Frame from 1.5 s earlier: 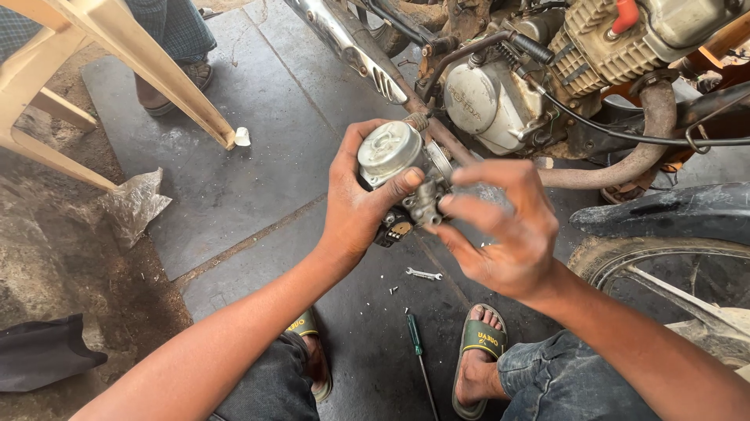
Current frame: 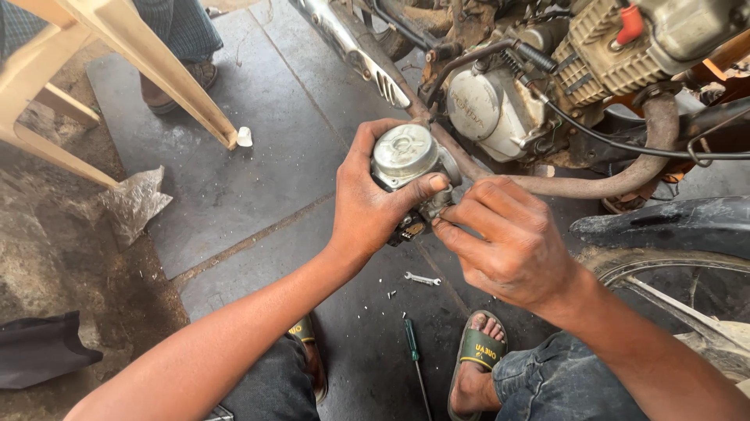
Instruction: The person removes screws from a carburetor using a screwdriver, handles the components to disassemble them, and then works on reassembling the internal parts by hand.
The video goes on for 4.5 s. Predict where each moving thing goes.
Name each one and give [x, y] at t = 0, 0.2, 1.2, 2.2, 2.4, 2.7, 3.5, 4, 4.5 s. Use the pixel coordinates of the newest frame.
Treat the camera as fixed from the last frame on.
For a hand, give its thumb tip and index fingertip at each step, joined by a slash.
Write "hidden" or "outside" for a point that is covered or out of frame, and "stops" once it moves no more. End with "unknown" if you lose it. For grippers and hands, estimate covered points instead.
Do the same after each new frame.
metal carburetor: [414, 175] [411, 172] [426, 174] [443, 181] [440, 183] [436, 183] [423, 181] [399, 197] [376, 208]
left hand: [447, 181]/[408, 130] [443, 173]/[404, 128] [429, 183]/[413, 118] [467, 245]/[413, 116] [453, 224]/[409, 125] [453, 222]/[410, 127] [447, 218]/[402, 134] [413, 213]/[383, 151] [381, 231]/[363, 168]
right hand: [450, 231]/[439, 223] [447, 225]/[437, 217] [439, 243]/[456, 128] [484, 224]/[474, 144] [477, 213]/[466, 147] [471, 211]/[461, 148] [457, 206]/[449, 161] [434, 234]/[416, 175] [427, 203]/[415, 199]

